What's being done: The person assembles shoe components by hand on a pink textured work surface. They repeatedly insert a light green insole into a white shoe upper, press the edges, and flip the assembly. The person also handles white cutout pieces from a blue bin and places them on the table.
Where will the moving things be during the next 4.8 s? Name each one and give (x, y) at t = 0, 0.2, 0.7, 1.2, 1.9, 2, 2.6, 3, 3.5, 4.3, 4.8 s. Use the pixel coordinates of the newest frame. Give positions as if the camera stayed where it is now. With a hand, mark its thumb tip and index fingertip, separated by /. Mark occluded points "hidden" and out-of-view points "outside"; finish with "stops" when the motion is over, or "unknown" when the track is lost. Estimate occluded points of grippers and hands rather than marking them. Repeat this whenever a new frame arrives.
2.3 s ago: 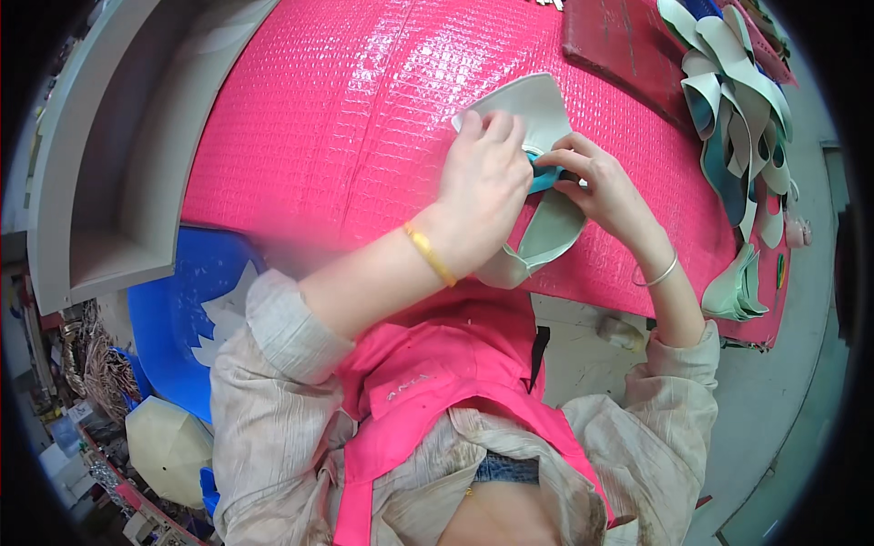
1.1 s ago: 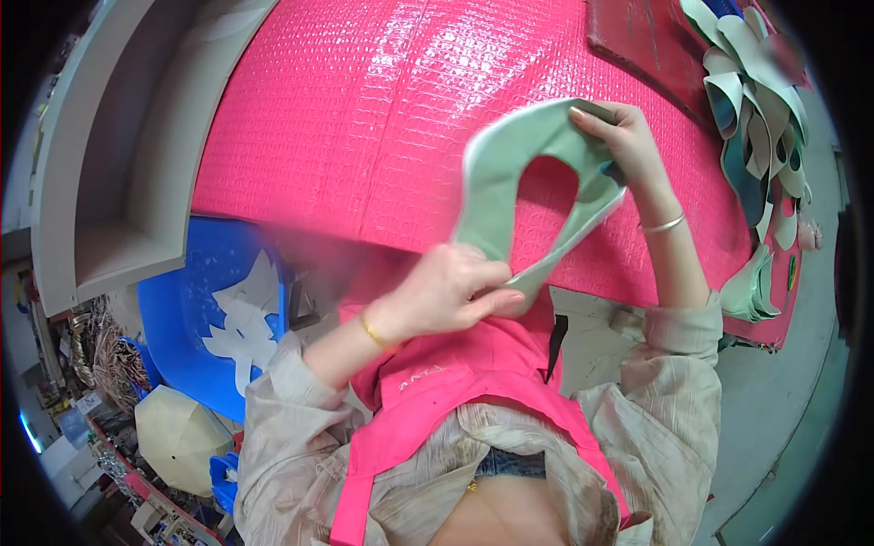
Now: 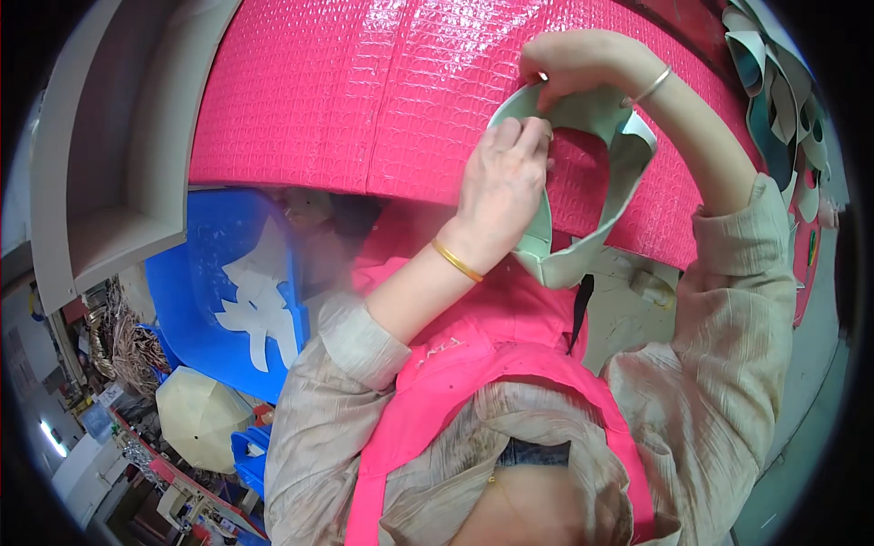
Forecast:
light green shoe upper: (574, 177) (575, 178) (583, 168) (596, 172) (594, 174) (595, 173) (609, 163) (610, 176) (585, 190) (597, 180) (595, 181)
left hand: (543, 170)/(546, 130) (543, 164)/(551, 127) (558, 184)/(559, 152) (550, 187)/(558, 146) (579, 170)/(583, 140) (579, 168)/(579, 145) (595, 159)/(594, 141) (645, 142)/(652, 144) (638, 128)/(632, 112) (581, 175)/(589, 152) (582, 179)/(591, 150)
right hand: (556, 108)/(547, 83) (571, 111)/(565, 90) (588, 109)/(579, 97) (586, 127)/(576, 96) (598, 130)/(595, 108) (599, 116)/(597, 98) (649, 142)/(646, 126) (651, 168)/(647, 157) (610, 172)/(618, 138) (609, 135)/(623, 125) (616, 156)/(622, 128)

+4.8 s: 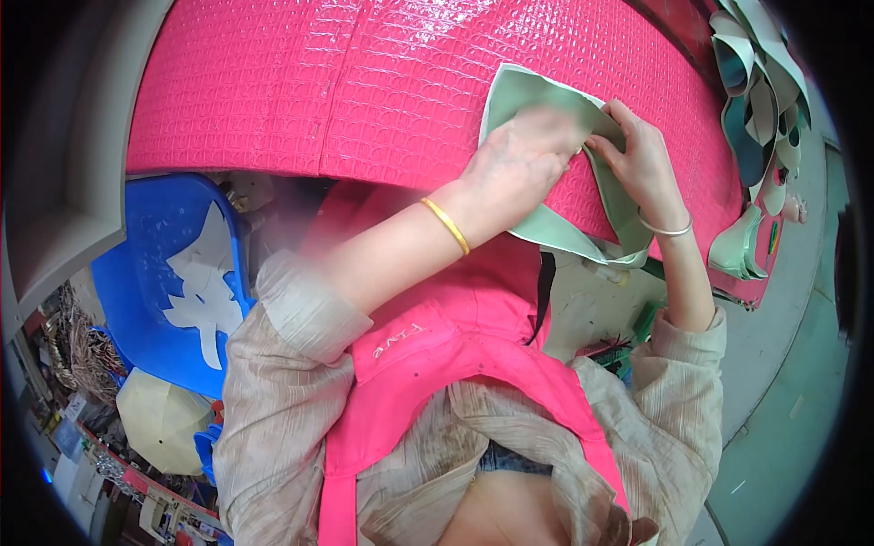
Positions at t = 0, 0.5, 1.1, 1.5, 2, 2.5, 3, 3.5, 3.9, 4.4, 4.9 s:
light green shoe upper: (568, 164) (565, 159) (566, 167) (558, 167) (557, 162) (570, 161) (610, 58) outside (567, 75) (699, 112) (657, 154)
left hand: (557, 162)/(567, 133) (570, 176)/(587, 145) (574, 165)/(586, 148) (564, 173)/(590, 148) (547, 160)/(567, 129) (471, 112)/(490, 73) (508, 35)/(513, 30) outside outside (617, 134)/(597, 127) (549, 252)/(551, 222)
right hand: (590, 140)/(599, 112) (607, 144)/(608, 114) (606, 220)/(601, 169) (604, 244)/(586, 201) (568, 202)/(576, 139) (604, 192)/(607, 139) (671, 100)/(681, 68) (503, 47)/(530, 79) (509, 227)/(523, 208) (689, 100)/(669, 87) (711, 88)/(691, 81)

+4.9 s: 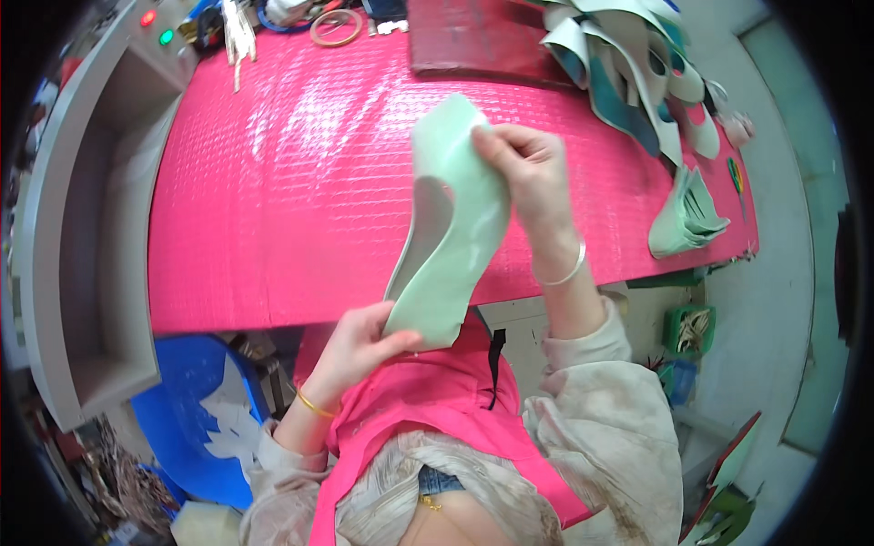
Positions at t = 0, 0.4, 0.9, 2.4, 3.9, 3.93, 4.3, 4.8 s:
light green shoe upper: (451, 225) (728, 170) (694, 207) hidden (691, 212) (691, 212) (691, 212) hidden
stack of white cutout pieces: (232, 416) (232, 416) (232, 416) (230, 401) (250, 279) (250, 278) (257, 283) (248, 284)
white wing-shaped cutout: hidden hidden hidden hidden (201, 296) (202, 298) (211, 258) outside
left hand: (417, 336)/(422, 312) (476, 238)/(479, 218) (481, 314)/(479, 292) (235, 418)/(229, 414) (245, 242)/(224, 230) (247, 243)/(224, 231) (277, 288)/(262, 259) (294, 299)/(290, 284)
right hand: (477, 130)/(466, 137) (719, 216)/(716, 217) (649, 206)/(675, 210) (246, 421)/(234, 410) (333, 149)/(306, 118) (321, 158)/(291, 126) (285, 184)/(278, 167) outside

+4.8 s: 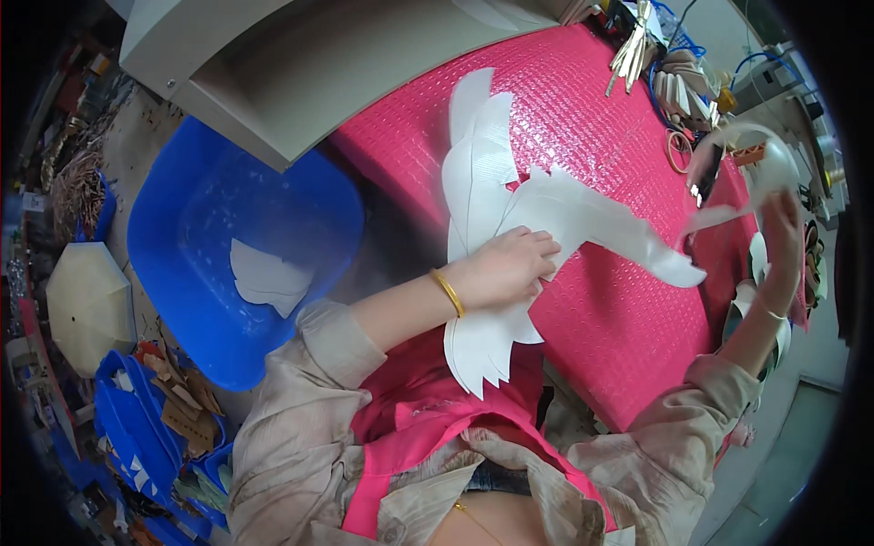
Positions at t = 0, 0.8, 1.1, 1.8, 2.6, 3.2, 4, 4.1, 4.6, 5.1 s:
stack of white cutout pieces: (519, 239) (383, 201) (383, 201) (383, 201) (383, 201) (455, 275) (497, 289) (500, 283) (486, 285) (469, 233)
white wing-shaped cutout: (744, 171) (501, 105) (316, 123) (276, 108) stops
white wing-shaped cutout: hidden (256, 295) (270, 335) (322, 116) (337, 82) (311, 76) stops
white wing-shaped cutout: hidden hidden hidden hidden hidden hidden (555, 214) (549, 208) (514, 220) (572, 107)
left hand: (536, 291)/(544, 279) (239, 291)/(245, 251) (242, 337)/(237, 307) (333, 137)/(313, 109) (357, 273)/(371, 262) (453, 363)/(468, 364) (443, 350)/(448, 356) (435, 353)/(423, 352) (429, 333)/(418, 350) (448, 366)/(434, 371)
right hand: (770, 197)/(767, 181) (494, 53)/(493, 69) (270, 35)/(278, 38) (331, 56)/(339, 57) (327, 35)/(332, 29) (527, 308)/(525, 291) (601, 156)/(594, 161) (583, 143)/(572, 147) (555, 159)/(550, 168) (551, 2)/outside

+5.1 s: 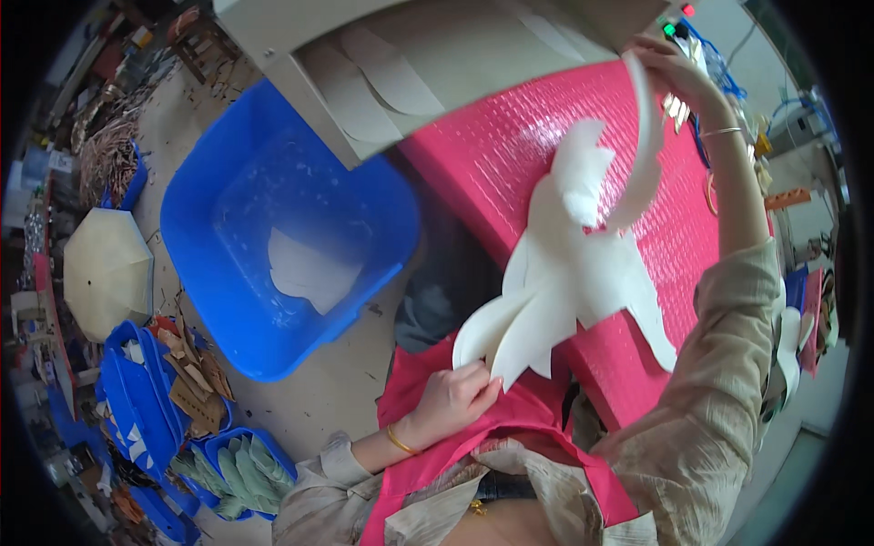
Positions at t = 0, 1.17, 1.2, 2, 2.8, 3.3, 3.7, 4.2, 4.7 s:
stack of white cutout pieces: (567, 266) (566, 265) (572, 272) (582, 273) (558, 277) (586, 279) (582, 297) (574, 292) (587, 281)
white wing-shaped cutout: (639, 150) (447, 59) stops
white wing-shaped cutout: hidden (536, 320) (539, 323) (588, 115) (503, 67) (492, 48) stops
white wing-shaped cutout: hidden hidden hidden hidden hidden (526, 312) (531, 331) (633, 258) (536, 349)
left hand: (497, 383)/(483, 386) (505, 374)/(513, 381) (507, 375)/(516, 382) (490, 381)/(471, 385) (467, 363)/(474, 363) (476, 330)/(499, 326) (483, 344)/(495, 333) (483, 353)/(477, 319) (519, 368)/(515, 341)
right hand: (634, 46)/(624, 39) (533, 391)/(534, 367) (535, 391)/(534, 372) (583, 38)/(577, 43) outside (537, 364)/(527, 341) (510, 380)/(507, 338) (687, 224)/(680, 227) (552, 382)/(543, 328)

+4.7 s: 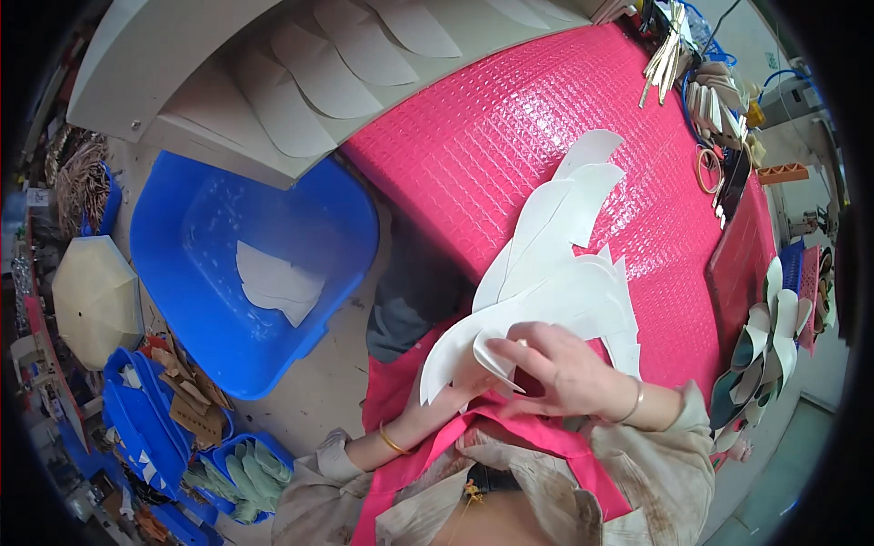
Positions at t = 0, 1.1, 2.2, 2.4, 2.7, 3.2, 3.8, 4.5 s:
stack of white cutout pieces: (553, 280) (528, 283) (266, 307) stops
white wing-shaped cutout: (503, 358) (483, 37) (465, 4) stops
bunch of white and teal shoe uppers: (765, 348) (765, 348) (765, 348) (765, 348) (761, 343) (757, 323) (751, 268) (749, 251)
white shoe upper with teal lining: hidden hidden hidden hidden hidden (740, 342) (696, 215) (706, 247)
left hand: (488, 377)/(482, 346) (450, 375)/(450, 330) (140, 315)/(134, 312) (152, 294)/(154, 256) (722, 335)/(743, 312) (767, 300)/(767, 289) (744, 183)/(738, 168) (733, 213)/(739, 214)
right hand: (522, 392)/(504, 341) outside (717, 338)/(716, 326) (747, 352)/(748, 350) (792, 329)/(808, 326) (792, 319)/(792, 315) (763, 323)/(769, 307) (760, 245)/(775, 216)

